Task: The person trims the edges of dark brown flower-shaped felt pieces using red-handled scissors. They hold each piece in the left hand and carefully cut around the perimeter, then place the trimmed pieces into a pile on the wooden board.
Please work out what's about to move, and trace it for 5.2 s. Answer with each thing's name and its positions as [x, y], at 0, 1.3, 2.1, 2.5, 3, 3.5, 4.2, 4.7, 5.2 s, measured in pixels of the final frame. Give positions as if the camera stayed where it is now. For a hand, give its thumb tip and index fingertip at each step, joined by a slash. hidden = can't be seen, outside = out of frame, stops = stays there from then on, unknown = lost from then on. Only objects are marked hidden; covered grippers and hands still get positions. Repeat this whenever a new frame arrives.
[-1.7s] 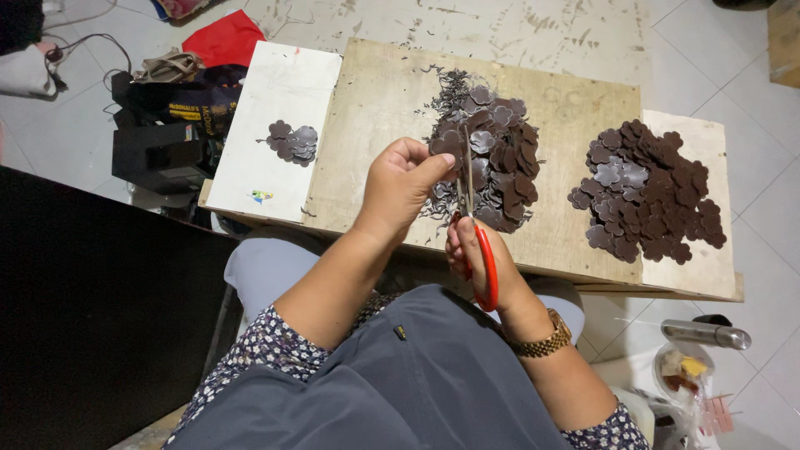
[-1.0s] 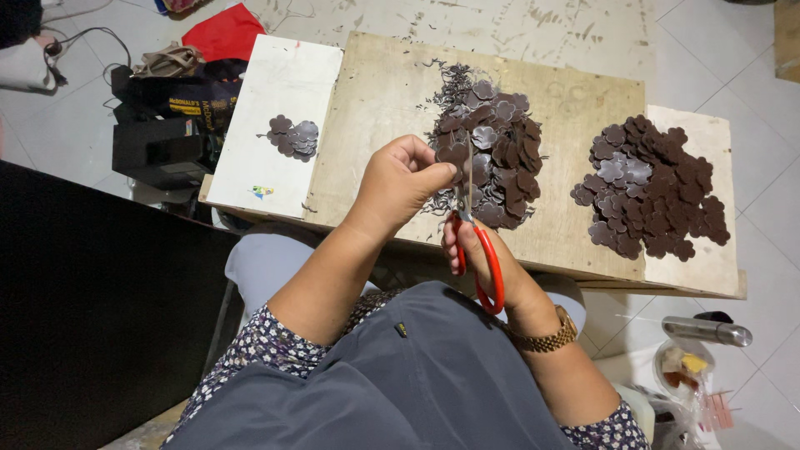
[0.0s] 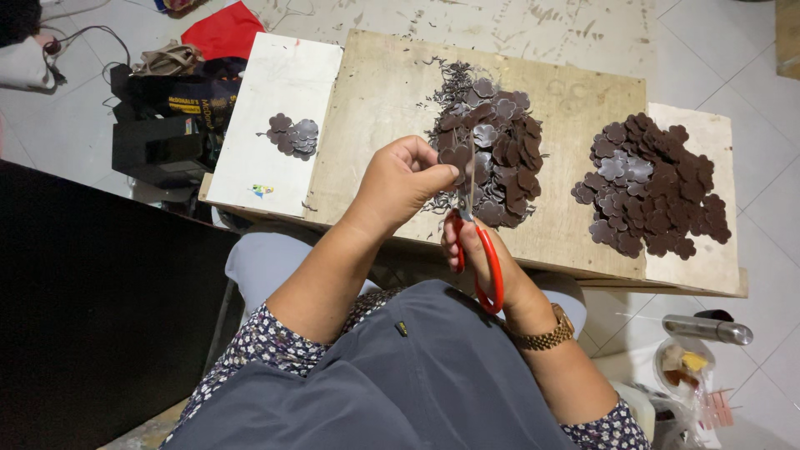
dark brown felt flower: [456, 161] [460, 167] [460, 170] [456, 174] [467, 183] [465, 183] [465, 180] [465, 183] [459, 182]
left hand: [452, 171]/[441, 167] [459, 172]/[457, 171] [462, 175]/[459, 177] [458, 173]/[458, 171] [469, 183]/[466, 184] [466, 181]/[463, 180] [466, 178]/[466, 178] [467, 180]/[465, 185] [460, 178]/[461, 178]
right hand: [466, 223]/[449, 245] [473, 228]/[446, 241] [473, 235]/[446, 240] [471, 242]/[444, 243] [480, 230]/[452, 241] [475, 221]/[457, 243] [476, 219]/[458, 241] [481, 225]/[452, 243] [475, 219]/[456, 245]

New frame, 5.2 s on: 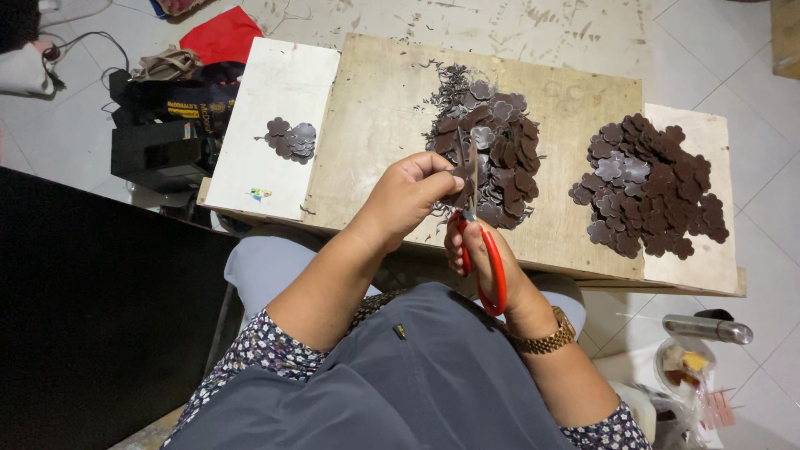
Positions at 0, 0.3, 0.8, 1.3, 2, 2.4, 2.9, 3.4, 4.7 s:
red-handled scissors: [471, 217] [471, 217] [479, 208] [466, 217] [462, 221] [461, 223] stops
dark brown felt flower: [456, 184] [454, 183] [448, 168] [442, 164] [440, 160] [443, 167] [441, 169] [436, 171] [438, 177]
left hand: [457, 180]/[458, 180] [456, 178]/[458, 178] [452, 174]/[458, 169] [450, 168]/[452, 166] [440, 170]/[435, 150] [445, 178]/[430, 155] [445, 178]/[428, 157] [437, 177]/[422, 156] [441, 188]/[420, 169]
right hand: [473, 221]/[454, 246] [473, 220]/[457, 249] [478, 219]/[455, 233] [463, 227]/[444, 240] [456, 233]/[441, 245] [455, 234]/[441, 245] [463, 231]/[448, 255] [462, 235]/[449, 257] [462, 241]/[441, 254]

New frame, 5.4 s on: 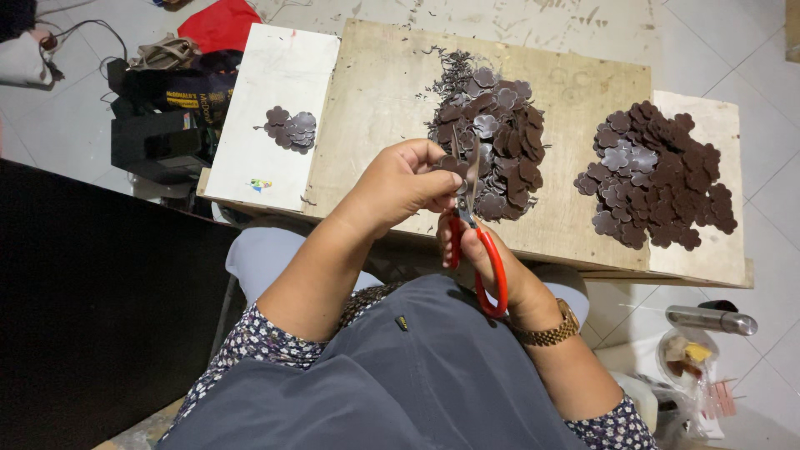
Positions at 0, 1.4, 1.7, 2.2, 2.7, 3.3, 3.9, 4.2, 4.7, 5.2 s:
left hand: [456, 178]/[451, 175] [451, 162]/[456, 173] [444, 169]/[443, 168] [447, 169]/[444, 175] [447, 166]/[453, 176] stops

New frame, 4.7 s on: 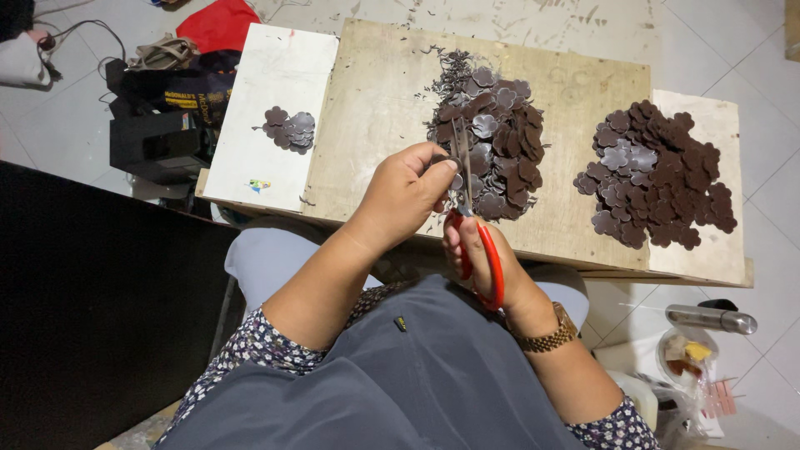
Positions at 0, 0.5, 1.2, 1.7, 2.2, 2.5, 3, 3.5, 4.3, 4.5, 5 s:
dark brown felt flower: [448, 172] [444, 166] [442, 162] [444, 162] [444, 162] [445, 162] [444, 162] [446, 164] [441, 159] stops
left hand: [453, 164]/[457, 175] [451, 167]/[456, 167] [446, 166]/[443, 168] [448, 164]/[445, 169] [448, 165]/[445, 169] [451, 167]/[446, 171] [448, 165]/[443, 168] [451, 170]/[446, 172] [447, 171]/[433, 148] [446, 170]/[430, 148] [435, 167]/[423, 149]

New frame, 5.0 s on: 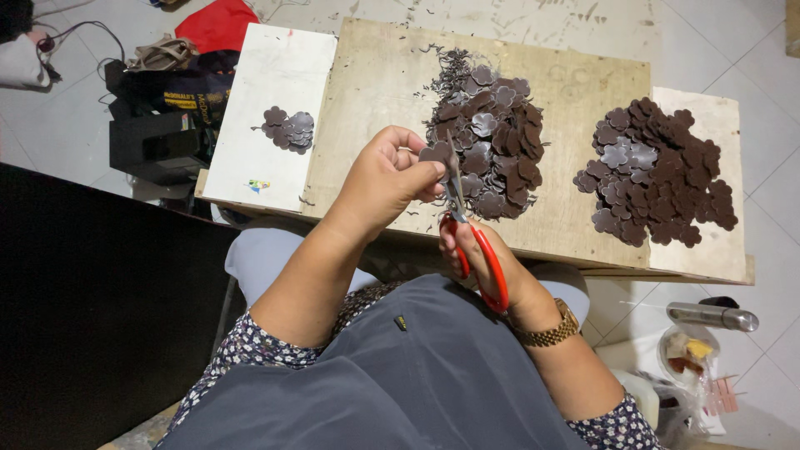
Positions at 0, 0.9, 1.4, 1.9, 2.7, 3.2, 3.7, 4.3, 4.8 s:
red-handled scissors: [459, 216] [457, 217] [457, 221] [465, 219] [467, 219] [468, 216] [475, 206] [459, 219] [459, 217]
dark brown felt flower: [436, 157] [436, 161] [440, 167] [446, 173] [451, 180] [453, 180] [443, 172] [432, 171] [432, 170]
left hand: [437, 166]/[424, 148] [436, 168]/[422, 150] [440, 173]/[430, 170] [450, 180]/[443, 181] [451, 186]/[448, 181] [456, 184]/[447, 184] [445, 173]/[447, 174] [436, 172]/[440, 180] [438, 169]/[440, 180]
right hand: [462, 224]/[451, 250] [460, 224]/[448, 251] [461, 232]/[442, 251] [471, 233]/[445, 248] [473, 231]/[445, 247] [468, 222]/[450, 243] [467, 217]/[452, 232] [457, 231]/[442, 245] [457, 226]/[447, 246]

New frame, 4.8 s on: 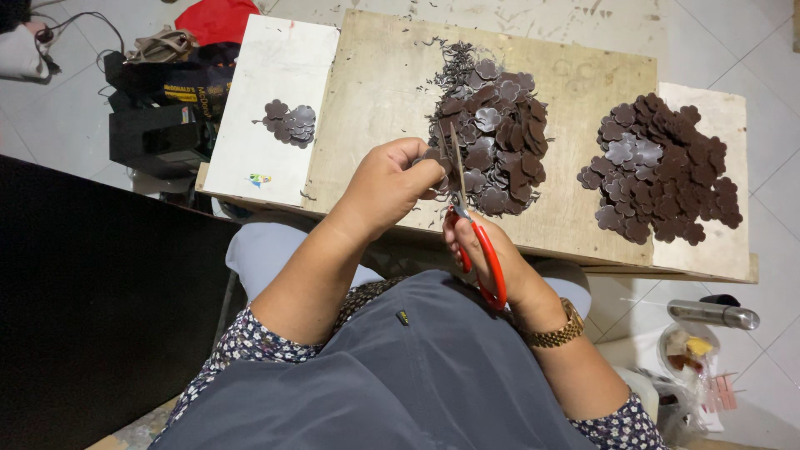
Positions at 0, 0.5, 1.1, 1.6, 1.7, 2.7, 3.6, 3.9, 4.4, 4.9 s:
dark brown felt flower: [435, 165] [440, 157] [436, 155] [432, 151] [432, 151] [442, 148] [436, 157] [433, 155] [436, 159] [437, 161]
left hand: [442, 163]/[443, 175] [451, 160]/[450, 168] [447, 159]/[449, 166] [442, 156]/[444, 163] [441, 155]/[443, 162] [443, 155]/[448, 158] [440, 163]/[445, 170] [436, 160]/[439, 166] [440, 169]/[440, 175] [438, 167]/[438, 167]

